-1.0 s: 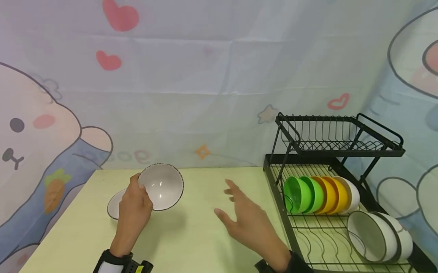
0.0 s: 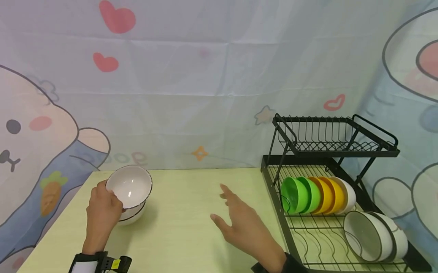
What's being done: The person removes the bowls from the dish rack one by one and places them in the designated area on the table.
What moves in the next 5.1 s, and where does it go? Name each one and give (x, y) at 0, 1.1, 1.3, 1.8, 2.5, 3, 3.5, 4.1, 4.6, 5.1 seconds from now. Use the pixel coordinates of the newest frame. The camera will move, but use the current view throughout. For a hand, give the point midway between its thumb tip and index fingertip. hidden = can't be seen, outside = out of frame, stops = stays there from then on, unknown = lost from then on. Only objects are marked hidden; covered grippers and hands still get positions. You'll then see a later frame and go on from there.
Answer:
white bowl with speckled dark rim: (129, 187) (125, 198) stops
left hand: (125, 185) (122, 196) (121, 198) (121, 202) (121, 200) (123, 193) (133, 183) (173, 183) (187, 187) (192, 190)
right hand: (223, 195) (223, 197) (223, 198) (222, 198) (222, 199) (223, 199) (224, 198) (229, 195) (231, 193) (233, 193)

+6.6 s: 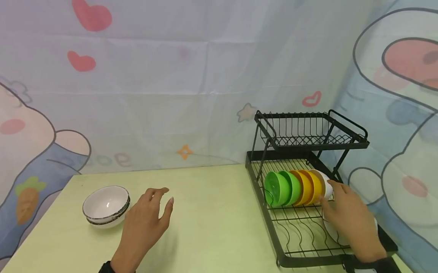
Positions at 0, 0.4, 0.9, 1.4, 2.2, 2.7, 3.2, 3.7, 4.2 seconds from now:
white bowl with thin dark rim: (339, 225) (339, 225) (339, 225) (341, 224) (339, 223) (339, 224) (337, 219) (330, 214) (319, 213)
right hand: (321, 185) (336, 196) (335, 204) (335, 206) (330, 203) (329, 202) (328, 201) (323, 199) (318, 195)

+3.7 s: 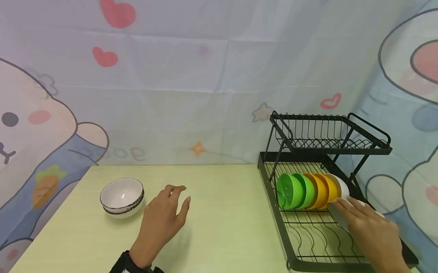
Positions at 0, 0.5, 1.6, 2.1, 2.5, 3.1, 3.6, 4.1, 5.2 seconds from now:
white bowl with thin dark rim: (348, 221) (337, 218) (307, 209) (295, 208) (284, 206) (266, 205) (248, 203) (234, 207) (218, 210)
left hand: (196, 190) (195, 189) (196, 189) (198, 189) (200, 190) (201, 190) (205, 192) (207, 192) (209, 193)
right hand: (338, 205) (334, 200) (312, 193) (300, 191) (290, 189) (273, 185) (258, 182) (246, 185) (232, 187)

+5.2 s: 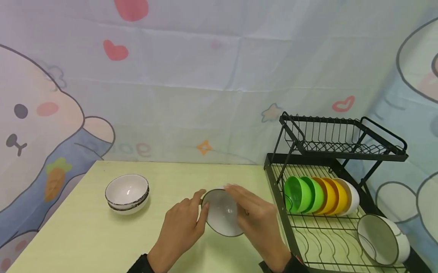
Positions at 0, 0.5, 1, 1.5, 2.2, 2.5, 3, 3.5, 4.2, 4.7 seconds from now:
white bowl with thin dark rim: (224, 212) (220, 216) (217, 216) (209, 213) (193, 203) (187, 201) (182, 201) (179, 198) (174, 197) (174, 198)
left hand: (214, 194) (212, 197) (209, 198) (202, 198) (184, 192) (178, 193) (174, 194) (171, 192) stops
right hand: (239, 189) (234, 191) (230, 192) (230, 191) (228, 193) (227, 194) (227, 196) stops

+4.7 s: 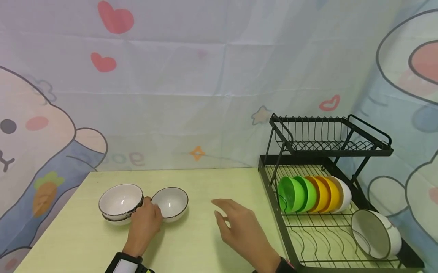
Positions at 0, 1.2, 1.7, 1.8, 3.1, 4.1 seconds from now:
left hand: (164, 199) (177, 192) (186, 191) (186, 191) (193, 194) (195, 195)
right hand: (219, 202) (238, 193) (274, 190) (280, 190) (364, 210) (372, 211)

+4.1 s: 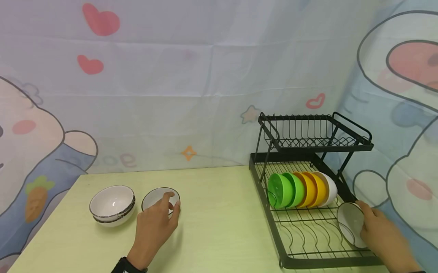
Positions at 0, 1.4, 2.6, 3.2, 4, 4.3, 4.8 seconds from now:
white bowl with thin dark rim: (357, 225) (356, 226) (358, 225) (355, 220) (321, 207) (311, 203) (283, 195)
right hand: (356, 204) (353, 207) (350, 206) (348, 202) (327, 189) (317, 186) (295, 180)

